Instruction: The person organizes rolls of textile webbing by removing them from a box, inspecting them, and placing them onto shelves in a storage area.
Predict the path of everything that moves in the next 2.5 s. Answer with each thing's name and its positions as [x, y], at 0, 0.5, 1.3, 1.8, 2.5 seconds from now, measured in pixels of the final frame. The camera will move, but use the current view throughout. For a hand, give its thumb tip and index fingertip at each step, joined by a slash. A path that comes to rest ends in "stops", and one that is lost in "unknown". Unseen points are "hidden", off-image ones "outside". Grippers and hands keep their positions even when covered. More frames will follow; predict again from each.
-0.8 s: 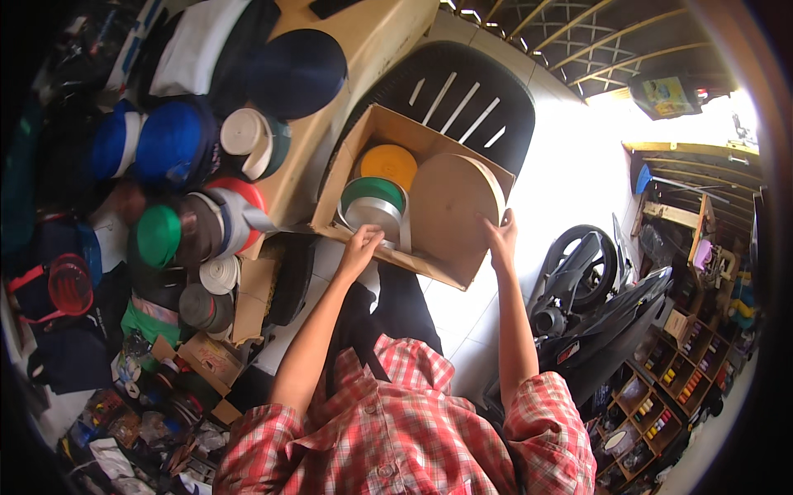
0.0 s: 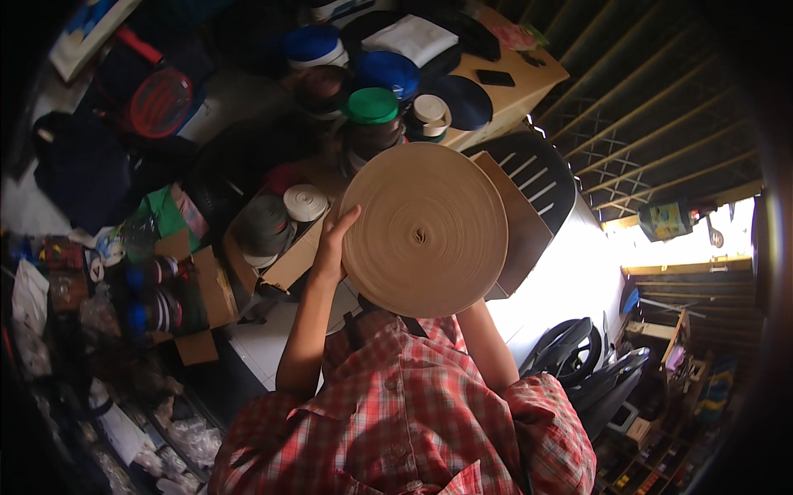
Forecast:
large beige webbing roll: [423, 231] [359, 244] [449, 233] [469, 221] [453, 184]
left hand: [358, 208]/[366, 193] [320, 262]/[347, 223] [359, 262]/[387, 224] [380, 250]/[401, 216] [374, 244]/[386, 206]
right hand: [466, 210]/[430, 204] [326, 283]/[351, 219] [469, 267]/[468, 239] [532, 217]/[516, 196] [535, 187]/[493, 172]

